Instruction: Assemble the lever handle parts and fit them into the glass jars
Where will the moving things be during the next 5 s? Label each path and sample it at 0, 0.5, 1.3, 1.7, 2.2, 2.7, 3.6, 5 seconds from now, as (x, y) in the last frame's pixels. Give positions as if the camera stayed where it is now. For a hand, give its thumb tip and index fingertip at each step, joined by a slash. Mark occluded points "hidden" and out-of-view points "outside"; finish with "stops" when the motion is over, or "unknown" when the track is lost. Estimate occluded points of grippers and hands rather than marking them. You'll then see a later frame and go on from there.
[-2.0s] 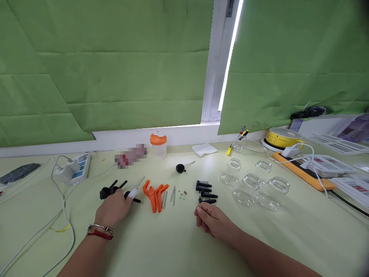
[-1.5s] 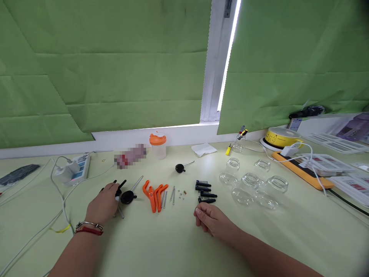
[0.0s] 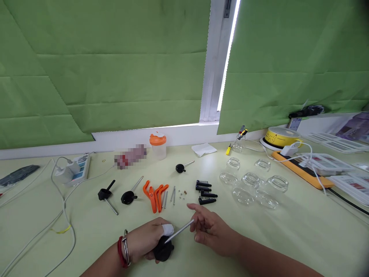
black round cap with metal rod: (164, 248) (166, 247) (164, 226) (163, 226) (164, 223) stops
left hand: (174, 232)/(170, 239) (174, 214)/(173, 234) (176, 235)/(165, 231) (174, 233)/(166, 231) (174, 230)/(166, 229) stops
right hand: (195, 237)/(187, 206) (195, 225)/(192, 231) (183, 194)/(186, 195) (189, 194)/(187, 197) (199, 211)/(200, 210) (199, 212)/(200, 211) (197, 210)/(201, 219) (197, 210)/(200, 215)

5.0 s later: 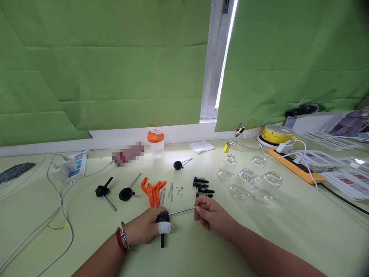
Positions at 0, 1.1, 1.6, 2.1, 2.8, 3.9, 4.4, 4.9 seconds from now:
black round cap with metal rod: (163, 218) (164, 218) (164, 217) (165, 211) (166, 209) stops
left hand: (173, 225)/(165, 224) (173, 225)/(164, 224) (173, 227)/(169, 220) (172, 219)/(171, 209) (174, 214)/(172, 208) (172, 213)/(172, 209) stops
right hand: (195, 205)/(197, 210) (196, 203)/(199, 213) (195, 202)/(199, 216) (198, 198)/(197, 205) (197, 197)/(198, 205) (197, 196)/(198, 207) (196, 197)/(198, 203) (196, 198)/(196, 201)

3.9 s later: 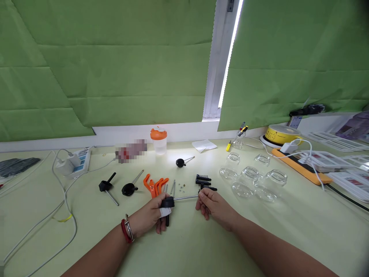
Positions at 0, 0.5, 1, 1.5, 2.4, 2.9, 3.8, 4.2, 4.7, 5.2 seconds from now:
black round cap with metal rod: (168, 202) (169, 202) (168, 202) (169, 202) (113, 176) (119, 185) (123, 178) stops
black round cap with metal rod: (105, 186) (105, 186) (105, 186) (105, 186) hidden hidden (106, 186) (121, 183) (171, 209) (167, 219)
left hand: (175, 208)/(174, 205) (175, 207)/(174, 206) (174, 207)/(173, 206) (175, 208)/(174, 205) (120, 174)/(115, 176) (119, 189)/(116, 192) (108, 189)/(108, 181) (133, 183)/(128, 174) (181, 225)/(177, 200) (177, 226)/(176, 222)
right hand: (200, 192)/(201, 204) (199, 194)/(200, 200) (199, 194)/(199, 198) (199, 194)/(200, 205) (200, 194)/(198, 204) (199, 196)/(198, 206) (198, 199)/(199, 208) (198, 200)/(198, 208) (195, 212)/(195, 218) (193, 204)/(190, 208)

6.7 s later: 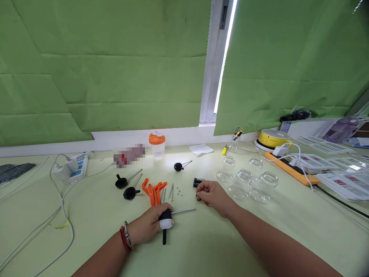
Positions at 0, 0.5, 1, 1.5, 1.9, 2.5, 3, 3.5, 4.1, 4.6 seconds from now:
right hand: (200, 196)/(197, 194) (198, 206)/(200, 203) (198, 206)/(199, 204) (197, 203)/(199, 207) (197, 204)/(201, 211) (197, 202)/(201, 210) (197, 202)/(197, 204) (197, 201)/(200, 210) stops

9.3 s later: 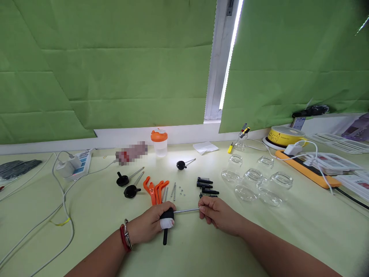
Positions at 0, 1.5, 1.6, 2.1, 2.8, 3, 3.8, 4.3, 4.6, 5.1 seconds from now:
black round cap with metal rod: (167, 215) (110, 187) (113, 187) (114, 188) (112, 192) stops
black plastic lever piece: hidden hidden hidden hidden (209, 199) (209, 199) (204, 206) (186, 225) (172, 219) (169, 219)
small metal coil spring: hidden hidden hidden hidden (206, 196) (206, 196) (206, 196) (206, 196) (205, 198) (197, 208)
left hand: (175, 221)/(176, 218) (116, 188)/(112, 183) (118, 189)/(115, 184) (120, 185)/(112, 179) outside/(201, 229) outside/(201, 230) (185, 275)/(200, 227) (181, 229)/(187, 226) (179, 225)/(178, 222) (178, 226)/(178, 223)
right hand: (199, 208)/(203, 215) (201, 206)/(200, 214) (200, 206)/(200, 214) (201, 208)/(200, 216) (202, 276)/(180, 223) outside/(179, 229) (209, 207)/(206, 209) (194, 218)/(191, 219) (208, 199)/(203, 199) (200, 209)/(191, 206)

